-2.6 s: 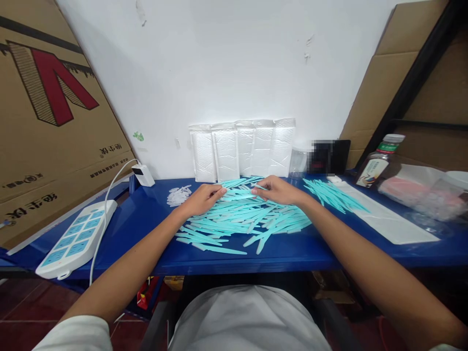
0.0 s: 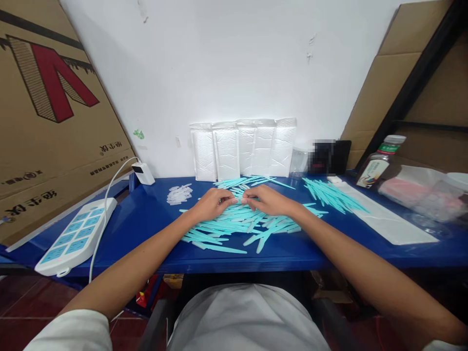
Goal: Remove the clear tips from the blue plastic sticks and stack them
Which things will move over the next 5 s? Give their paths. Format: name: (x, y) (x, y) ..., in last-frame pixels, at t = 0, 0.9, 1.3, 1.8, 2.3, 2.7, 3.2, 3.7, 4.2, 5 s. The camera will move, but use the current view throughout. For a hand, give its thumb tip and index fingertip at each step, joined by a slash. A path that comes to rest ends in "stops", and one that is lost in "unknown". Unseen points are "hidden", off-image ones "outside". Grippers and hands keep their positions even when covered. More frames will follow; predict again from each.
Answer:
blue plastic stick: hidden (267, 194) (269, 194) (245, 190) (245, 192) (253, 189) (242, 176) (242, 195) (242, 185) (301, 171)
left hand: (239, 200)/(232, 208) (192, 183)/(186, 184) (208, 185)/(204, 188) (228, 192)/(224, 195) (228, 186)/(225, 196) (235, 193)/(231, 200) (233, 187)/(231, 194) (239, 196)/(233, 205) (231, 190)/(227, 197) (188, 181)/(183, 186)
right hand: (242, 202)/(249, 208) (273, 195)/(277, 193) (270, 196)/(277, 198) (256, 190)/(260, 194) (246, 198)/(245, 199) (256, 190)/(253, 188) (245, 193)/(248, 197) (241, 200)/(244, 200) (245, 184)/(247, 189) (302, 168)/(308, 173)

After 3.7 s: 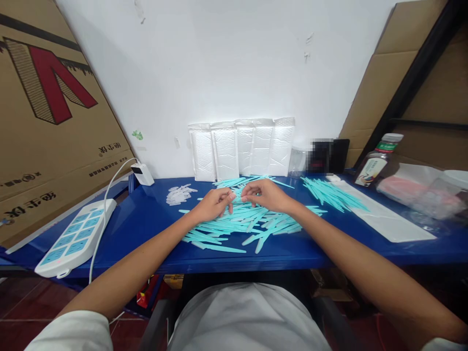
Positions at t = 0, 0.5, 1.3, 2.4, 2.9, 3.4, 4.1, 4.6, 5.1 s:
blue plastic stick: (241, 195) (241, 185) (300, 170) hidden hidden hidden hidden hidden hidden
left hand: (238, 195)/(232, 205) (230, 190)/(226, 197) (187, 182)/(183, 186) (183, 185)/(178, 188) (184, 185)/(178, 189) (183, 187)/(177, 190) (190, 182)/(184, 183) (196, 183)/(193, 184) (199, 184)/(196, 186)
right hand: (240, 200)/(244, 200) (244, 184)/(246, 189) (300, 167)/(306, 172) (332, 181)/(341, 186) (315, 197)/(323, 185) (301, 176)/(308, 171) (269, 181)/(267, 182) (265, 186)/(261, 181) (263, 187)/(264, 183)

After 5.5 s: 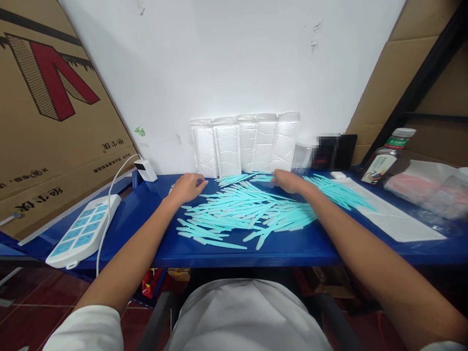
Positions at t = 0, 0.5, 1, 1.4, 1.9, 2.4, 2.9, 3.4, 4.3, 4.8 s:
small bunch of blue plastic sticks: (263, 178) (243, 180) (240, 185) (240, 189) (238, 183) (259, 170) (267, 172) (243, 181) (318, 169) hidden
left hand: (208, 183)/(204, 187) (229, 186)/(227, 193) (233, 189)/(226, 199) (230, 182)/(222, 197) (223, 177)/(213, 192) unknown
right hand: (272, 183)/(275, 184) (249, 183)/(255, 189) (243, 189)/(250, 193) (240, 192)/(251, 196) (244, 185)/(253, 193) (264, 171)/(274, 180) (271, 170)/(283, 179) (250, 183)/(256, 191) (324, 167)/(327, 171) unknown

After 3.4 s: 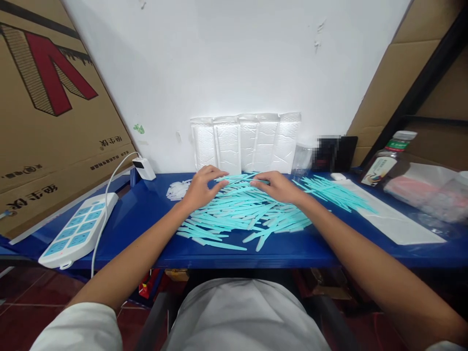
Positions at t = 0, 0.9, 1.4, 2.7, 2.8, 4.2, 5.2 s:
small bunch of blue plastic sticks: (243, 180) (318, 169) hidden hidden hidden hidden hidden
small bunch of blue plastic sticks: hidden hidden hidden (266, 198) (266, 197) (244, 184) (252, 183)
left hand: (225, 180)/(226, 175) (182, 182)/(179, 182) (183, 182)/(179, 182) (197, 180)/(196, 181) (197, 179)/(197, 181) (224, 183)/(224, 182) (212, 170)/(211, 177)
right hand: (251, 182)/(256, 191) (324, 168)/(327, 172) unknown

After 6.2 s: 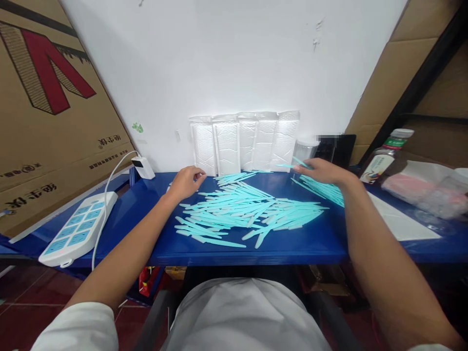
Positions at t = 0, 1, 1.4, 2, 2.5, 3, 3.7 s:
small bunch of blue plastic sticks: (296, 165) (243, 190) (246, 197) (246, 198) (249, 200) (247, 196) (240, 189)
left hand: (206, 176)/(206, 178) (238, 191)/(233, 196) (240, 192)/(230, 199) (235, 185)/(225, 196) stops
right hand: (292, 168)/(302, 174) (245, 191)/(259, 198) (243, 197)/(254, 205) (242, 201)/(255, 209) (240, 199)/(252, 205) (239, 195)/(245, 204) (239, 188)/(250, 198)

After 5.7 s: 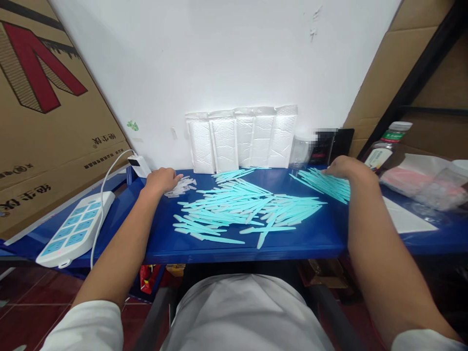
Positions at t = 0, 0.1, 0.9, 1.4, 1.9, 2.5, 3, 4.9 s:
small bunch of blue plastic sticks: hidden (281, 197) (282, 195) (277, 176) (247, 185) (245, 182) (251, 174) (312, 162)
left hand: (183, 176)/(174, 181) (184, 175)/(175, 178) (193, 174)/(188, 176) (205, 173)/(201, 178) (231, 182)/(223, 194) (232, 183)/(228, 195) (221, 171)/(214, 187) (186, 175)/(178, 176)

